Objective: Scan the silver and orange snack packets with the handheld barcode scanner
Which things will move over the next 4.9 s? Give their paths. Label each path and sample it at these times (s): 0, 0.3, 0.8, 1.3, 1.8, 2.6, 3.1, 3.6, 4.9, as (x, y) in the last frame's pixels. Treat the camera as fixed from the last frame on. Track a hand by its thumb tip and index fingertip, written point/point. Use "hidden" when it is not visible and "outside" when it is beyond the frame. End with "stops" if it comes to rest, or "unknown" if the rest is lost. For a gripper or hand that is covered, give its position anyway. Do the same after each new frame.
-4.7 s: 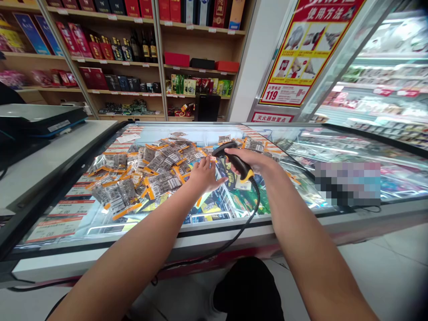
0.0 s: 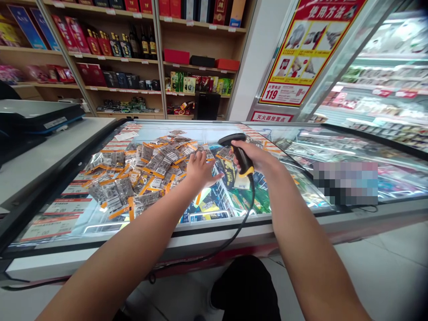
black and yellow barcode scanner: hidden (248, 144) (243, 151) (242, 154) (275, 137) (244, 152) (242, 155) (242, 156) (245, 148)
silver and orange snack packet: hidden hidden (212, 152) (211, 151) (226, 152) (214, 150) (209, 151) (209, 151) hidden
left hand: (225, 174)/(214, 160) (227, 167)/(214, 157) (232, 174)/(220, 160) (232, 173)/(215, 162) (238, 167)/(230, 156) (230, 166)/(221, 163) (226, 169)/(218, 161) (225, 169)/(219, 160) (200, 167)/(196, 157)

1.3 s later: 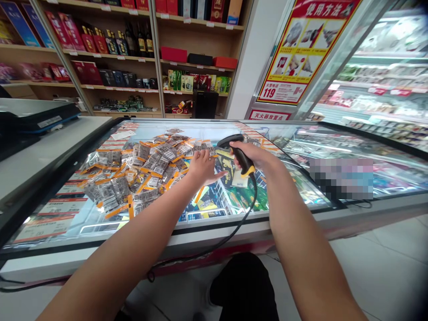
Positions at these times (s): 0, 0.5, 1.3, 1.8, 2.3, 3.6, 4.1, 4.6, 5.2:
black and yellow barcode scanner: (239, 152) (272, 134) (241, 150) (239, 153) (239, 154) (242, 146) (241, 146) (241, 146) (237, 147)
pile of silver and orange snack packets: (135, 171) (135, 171) (135, 171) (135, 171) (135, 171) (135, 168) (130, 167) (124, 171) (119, 175)
silver and orange snack packet: (208, 149) (223, 150) (211, 148) (206, 149) (206, 149) hidden hidden hidden hidden
left hand: (229, 171)/(213, 160) (235, 165)/(227, 154) (228, 165)/(219, 161) (223, 167)/(216, 159) (223, 167)/(216, 159) (198, 165)/(193, 156) (183, 166)/(180, 161) (165, 161)/(170, 159) (143, 169)/(149, 163)
right hand: (231, 143)/(232, 152) (279, 124)/(272, 130) (236, 141)/(236, 149) (231, 146)/(233, 155) (230, 145)/(233, 154) (238, 137)/(236, 144) (238, 138)/(235, 144) (236, 138)/(233, 142) (232, 140)/(231, 146)

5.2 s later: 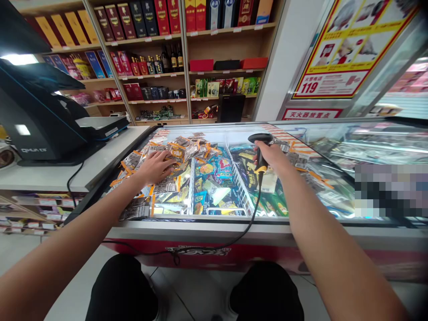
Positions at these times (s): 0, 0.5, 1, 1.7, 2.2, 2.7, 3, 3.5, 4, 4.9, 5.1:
black and yellow barcode scanner: (260, 150) (260, 150) (260, 145) (258, 148) (270, 143) (355, 123) (365, 131) (342, 128) (292, 143) (237, 151) (235, 159)
pile of silver and orange snack packets: (155, 171) (161, 166) (159, 166) (158, 174) (146, 175) stops
silver and orange snack packet: hidden hidden hidden hidden hidden hidden hidden hidden (245, 159) (209, 156) (207, 154)
left hand: (173, 168)/(178, 163) (205, 134)/(200, 130) (208, 146)/(203, 139) (190, 139)/(187, 140) (209, 171)/(214, 165) (245, 163)/(247, 153) (304, 160)/(297, 139) (297, 182)/(288, 164) (243, 163)/(243, 158) (206, 168)/(216, 160) (205, 167)/(214, 157)
right hand: (255, 143)/(254, 149) (254, 142)/(255, 148) (252, 138)/(255, 146) (252, 139)/(252, 146) (267, 132)/(263, 140) (375, 124)/(367, 125) (378, 138)/(377, 133) (363, 128)/(339, 132) (296, 128)/(285, 140) (226, 142)/(229, 152) (225, 150)/(227, 160)

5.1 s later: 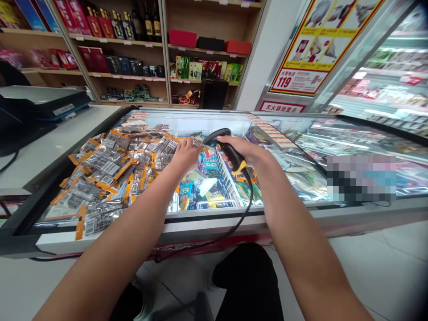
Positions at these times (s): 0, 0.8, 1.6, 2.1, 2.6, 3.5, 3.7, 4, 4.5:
black and yellow barcode scanner: (227, 148) (229, 150) (251, 129) (255, 127) (244, 130) (235, 149) (241, 140) (255, 130) (243, 142)
silver and orange snack packet: (194, 143) (194, 142) (193, 138) (232, 162) hidden hidden hidden hidden hidden
left hand: (193, 157)/(202, 146) (193, 153)/(200, 144) (199, 152)/(203, 146) (226, 173)/(232, 161) (206, 156)/(206, 150) (205, 154)/(205, 149) (204, 152)/(199, 149) (219, 161)/(225, 151) (218, 162)/(214, 155)
right hand: (216, 138)/(218, 150) (218, 138)/(221, 151) (250, 111)/(243, 125) (257, 108)/(247, 122) (239, 116)/(239, 127) (227, 137)/(226, 151) (237, 126)/(231, 139) (258, 114)/(245, 126) (239, 129)/(236, 142)

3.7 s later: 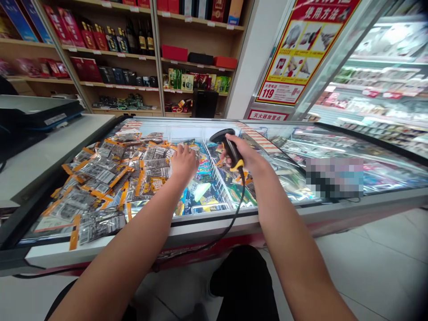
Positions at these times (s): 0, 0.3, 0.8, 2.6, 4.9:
black and yellow barcode scanner: (230, 147) (242, 138) (232, 148) (236, 149) (236, 150)
left hand: (197, 159)/(193, 156) (212, 167)/(217, 157) (210, 167)/(206, 161) (197, 160)/(195, 153) (213, 168)/(207, 158)
right hand: (226, 134)/(221, 146) (244, 124)/(233, 134) (228, 137)/(226, 149) (230, 138)/(230, 147) (231, 138)/(231, 147)

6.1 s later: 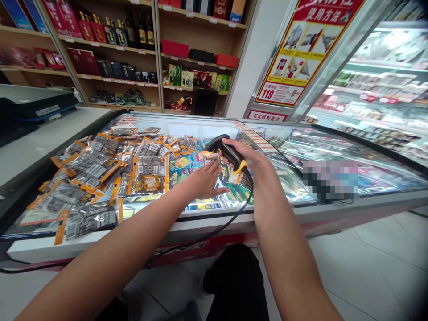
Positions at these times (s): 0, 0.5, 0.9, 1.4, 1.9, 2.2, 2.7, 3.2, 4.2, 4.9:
black and yellow barcode scanner: (228, 152) (232, 147) (245, 137) (236, 144) (230, 154) (230, 154) (232, 152) (221, 152) (198, 161) (198, 161)
silver and orange snack packet: (209, 160) (203, 163) (240, 184) hidden hidden hidden hidden hidden hidden hidden
silver and orange snack packet: hidden hidden hidden (214, 162) (211, 160) (211, 160) (202, 160) hidden hidden hidden
left hand: (230, 191)/(222, 166) (222, 179)/(209, 160) (243, 205)/(250, 187) (227, 185)/(220, 161) (230, 191)/(219, 164) (230, 191)/(218, 164) (222, 180)/(208, 160) (202, 160)/(195, 150) (146, 174)/(114, 129) outside
right hand: (222, 141)/(222, 151) (229, 134)/(226, 144) (250, 119)/(242, 131) (234, 132)/(230, 141) (224, 143)/(224, 155) (223, 143)/(223, 156) (222, 143)/(225, 154) (210, 155)/(216, 157) (202, 169)/(221, 132) (249, 134)/(221, 186)

